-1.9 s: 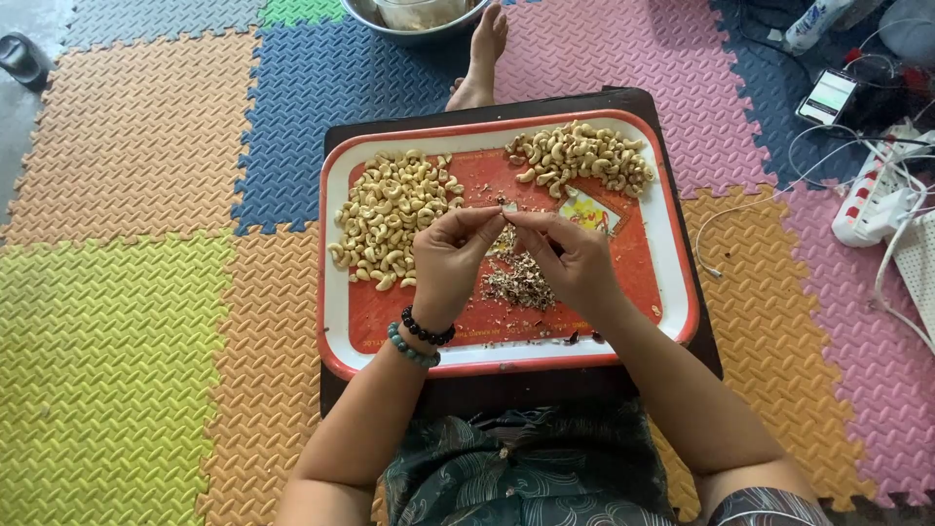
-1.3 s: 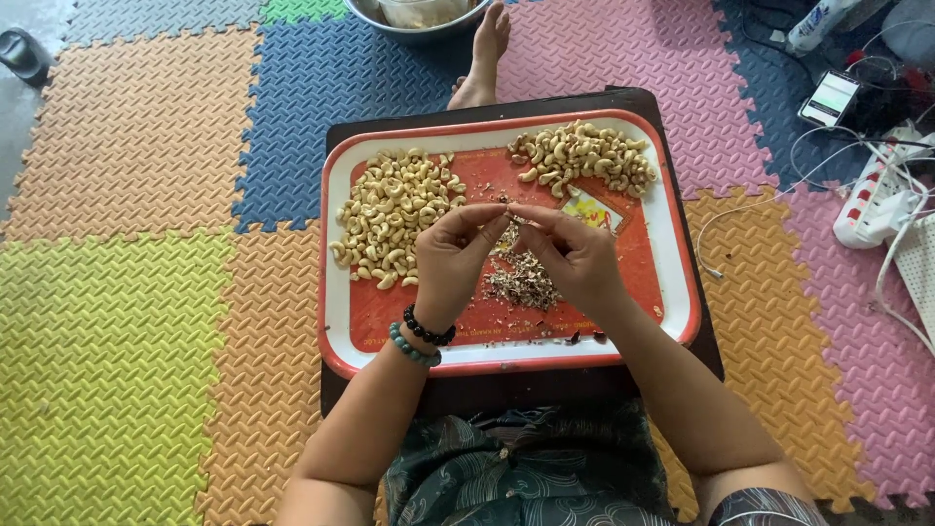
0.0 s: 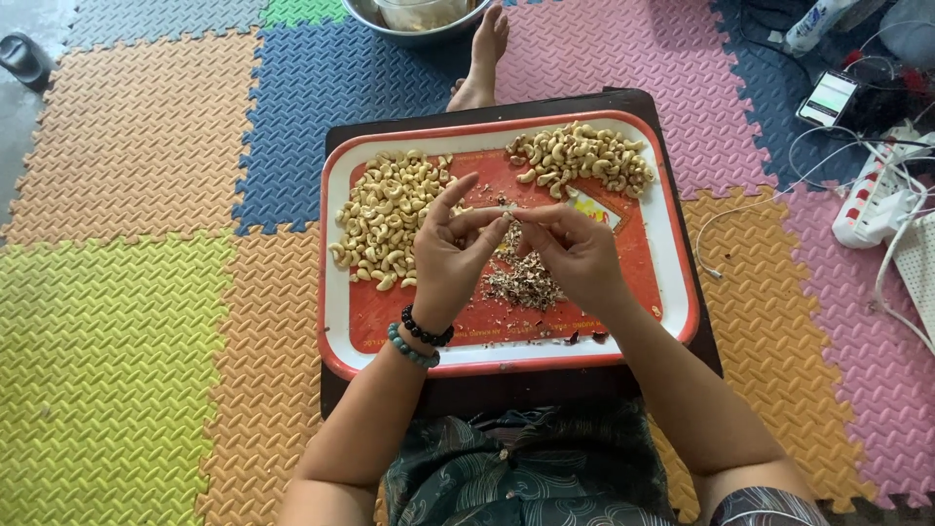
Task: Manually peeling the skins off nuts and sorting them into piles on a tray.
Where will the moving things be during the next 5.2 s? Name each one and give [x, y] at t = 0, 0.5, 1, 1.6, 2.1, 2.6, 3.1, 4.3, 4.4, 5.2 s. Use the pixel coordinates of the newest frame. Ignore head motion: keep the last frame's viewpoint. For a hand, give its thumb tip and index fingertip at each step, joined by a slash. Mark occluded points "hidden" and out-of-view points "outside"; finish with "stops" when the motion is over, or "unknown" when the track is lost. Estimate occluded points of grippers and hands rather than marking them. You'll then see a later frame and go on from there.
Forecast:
small black-handled peeling knife: hidden hidden hidden hidden [571, 204] [576, 211] [556, 220] stops
left hand: [506, 223]/[474, 174] [507, 220]/[502, 210] [510, 221]/[501, 215] [511, 221]/[505, 215] [486, 228]/[490, 222] [511, 251]/[507, 245] [514, 227]/[512, 215] [517, 223]/[516, 215] [520, 224]/[517, 215] [500, 213]/[500, 202]
right hand: [525, 225]/[514, 212] [526, 229]/[516, 205] [522, 227]/[515, 206] [524, 220]/[515, 207] [559, 192]/[548, 176] [547, 200]/[558, 157] [518, 227]/[532, 167] [522, 225]/[541, 164] [521, 227]/[541, 165] [537, 214]/[526, 180]

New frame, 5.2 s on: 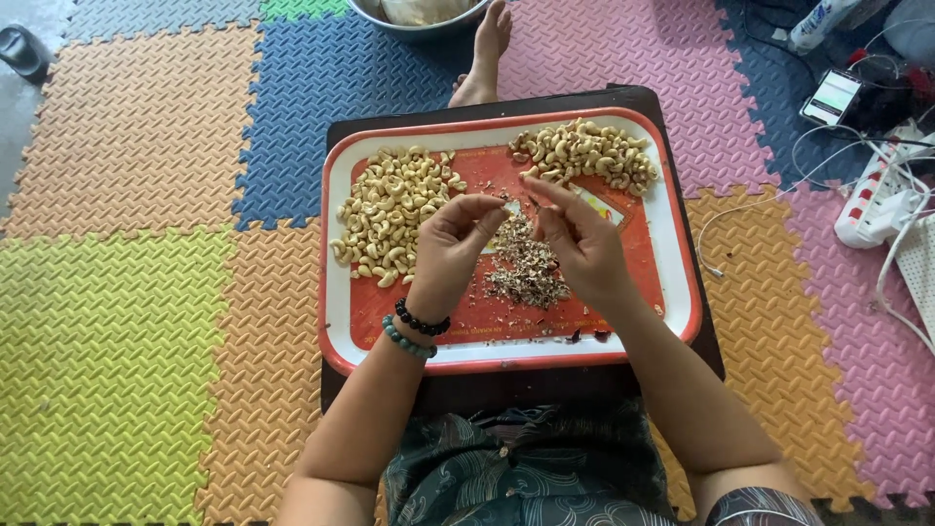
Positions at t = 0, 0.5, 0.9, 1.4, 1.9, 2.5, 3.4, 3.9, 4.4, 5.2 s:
pale cashew nut: [510, 207] [510, 207] [511, 206] [512, 207] [512, 207] [513, 206] [507, 206] [510, 207] [514, 207] [521, 224]
left hand: [503, 213]/[503, 202] [503, 213]/[502, 208] [504, 212]/[504, 209] [504, 212]/[504, 211] [503, 212]/[503, 208] [509, 216]/[507, 210] [497, 207]/[497, 197] [463, 216]/[467, 181] [481, 220]/[491, 192] [515, 234]/[513, 212]
right hand: [541, 214]/[530, 180] [524, 227]/[515, 205] [526, 228]/[513, 210] [526, 227]/[514, 211] [528, 224]/[515, 211] [526, 225]/[513, 212] [541, 214]/[526, 201] [542, 211]/[528, 187] [535, 218]/[520, 202] [526, 226]/[544, 179]

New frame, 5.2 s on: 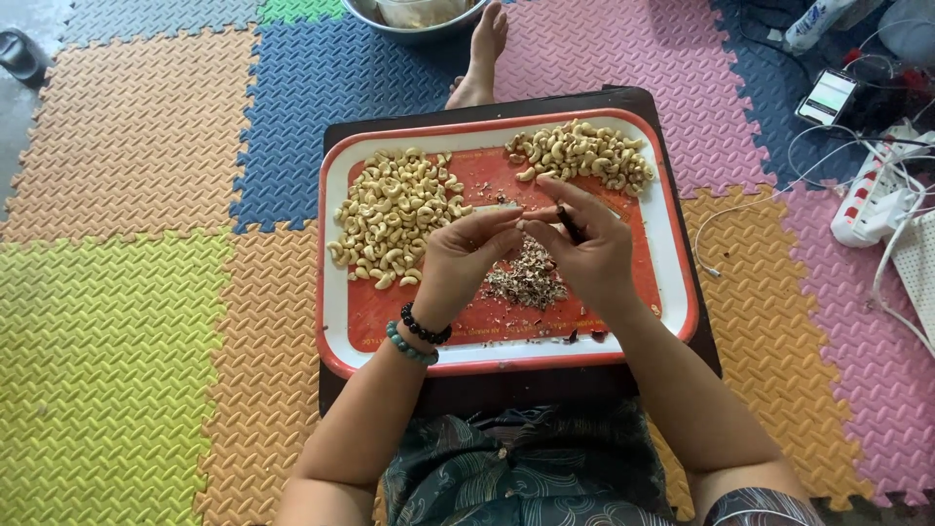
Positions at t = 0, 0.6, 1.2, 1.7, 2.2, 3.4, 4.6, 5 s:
small black-handled peeling knife: [571, 225] [563, 234] [563, 235] [569, 235] [564, 252] [573, 229] [619, 189] [615, 205]
left hand: [513, 234]/[511, 211] [509, 229]/[511, 220] [507, 226]/[511, 217] [504, 220]/[506, 220] [504, 224]/[508, 228] [509, 224]/[510, 228] [480, 214]/[482, 211] [502, 231]/[507, 215]
right hand: [525, 226]/[543, 179] [523, 231]/[537, 184] [522, 233]/[544, 179] [524, 230]/[544, 178] [529, 243]/[520, 210] [521, 238]/[552, 171] [588, 192]/[607, 131] [571, 200]/[581, 139]

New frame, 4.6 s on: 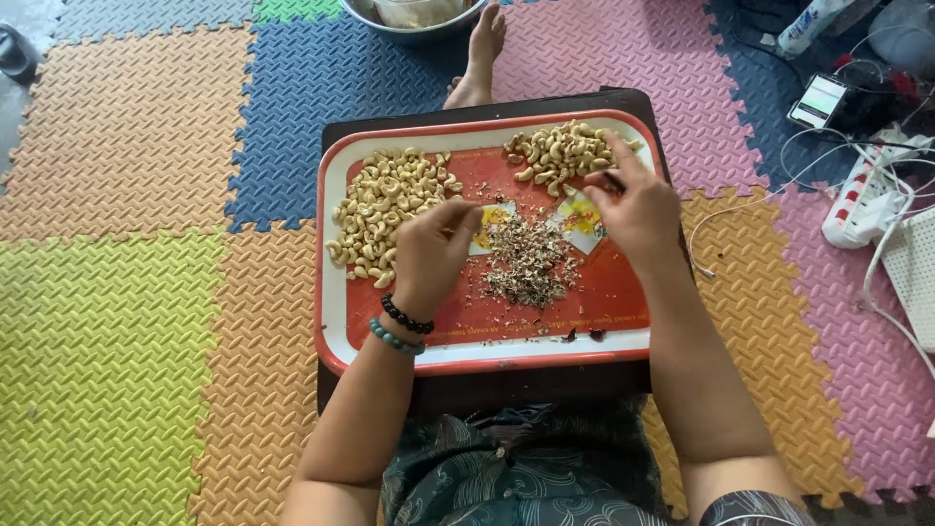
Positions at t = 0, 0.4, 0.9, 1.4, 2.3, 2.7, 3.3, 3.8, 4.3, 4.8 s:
small black-handled peeling knife: [619, 187] [615, 202] [599, 212] [560, 224] [572, 237] [573, 241] [573, 246] [571, 245] [573, 234] [574, 237]
left hand: [480, 212]/[482, 209] [503, 230]/[507, 213] [505, 233]/[511, 214] [515, 238]/[512, 207] [516, 224]/[515, 217] [511, 227]/[511, 221] [511, 227]/[511, 221] [511, 227]/[511, 224] [510, 232]/[511, 229] [514, 231]/[516, 222]
right hand: [588, 190]/[607, 129] [571, 198]/[581, 137] [551, 207]/[556, 154] [518, 229]/[527, 170] [534, 223]/[523, 202] [529, 221]/[517, 205] [533, 224]/[519, 206] stops

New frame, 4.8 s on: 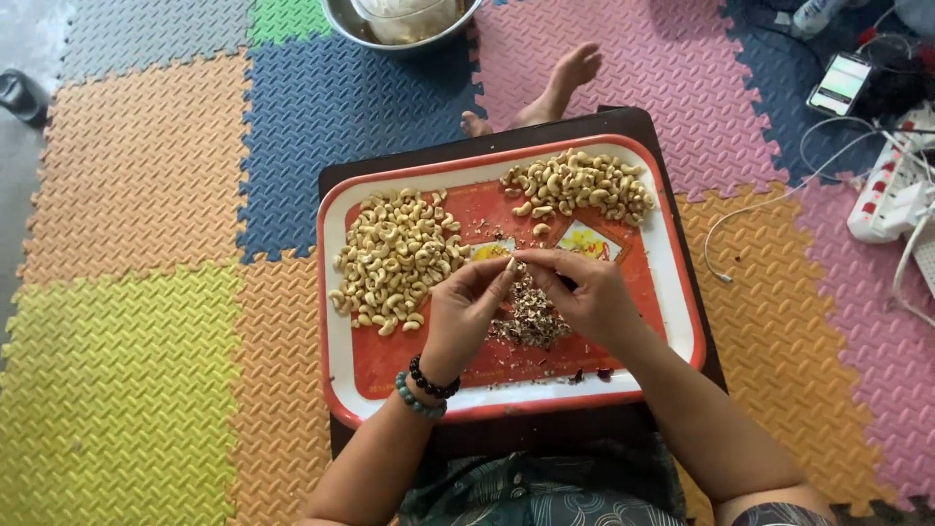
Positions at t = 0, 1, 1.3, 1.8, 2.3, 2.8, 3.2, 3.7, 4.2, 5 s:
small black-handled peeling knife: [570, 283] [580, 288] [586, 284] [598, 253] [577, 257] [565, 268] [578, 284] [569, 289] stops
cashew nut with brown skin patches: [541, 229] [541, 229] [541, 229] [543, 235] [530, 248] [514, 264] [505, 263] [510, 268] stops
left hand: [510, 274]/[511, 261] [508, 274]/[508, 263] [504, 275]/[506, 263] [480, 264]/[474, 237] [502, 274]/[501, 247] [509, 271]/[513, 251] [497, 265]/[502, 247] [502, 273]/[508, 252] [500, 273]/[509, 260] [511, 282]/[505, 258]
right hand: [531, 266]/[517, 253] [527, 274]/[515, 264] [544, 256]/[529, 241] [555, 236]/[542, 193] [528, 249]/[516, 204] [515, 266]/[521, 218] [542, 263]/[524, 239] [527, 278]/[513, 251] stops

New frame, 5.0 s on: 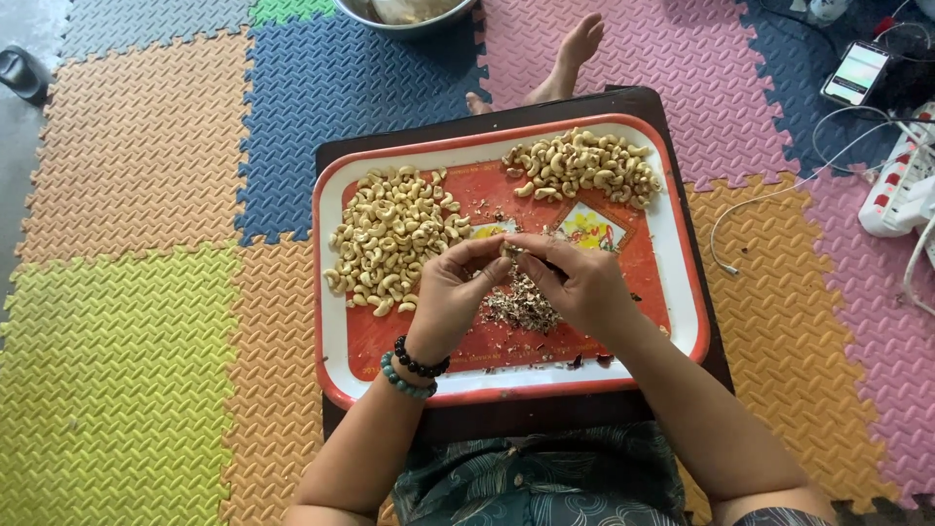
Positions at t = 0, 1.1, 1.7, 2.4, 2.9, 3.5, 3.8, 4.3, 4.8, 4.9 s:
right hand: [522, 254]/[509, 234] [522, 258]/[512, 240] [519, 262]/[509, 239] [521, 262]/[510, 237] [521, 262]/[510, 240] [523, 260]/[504, 247] [529, 260]/[515, 239] [525, 269]/[513, 254] [525, 266]/[514, 254] [543, 251]/[527, 232]

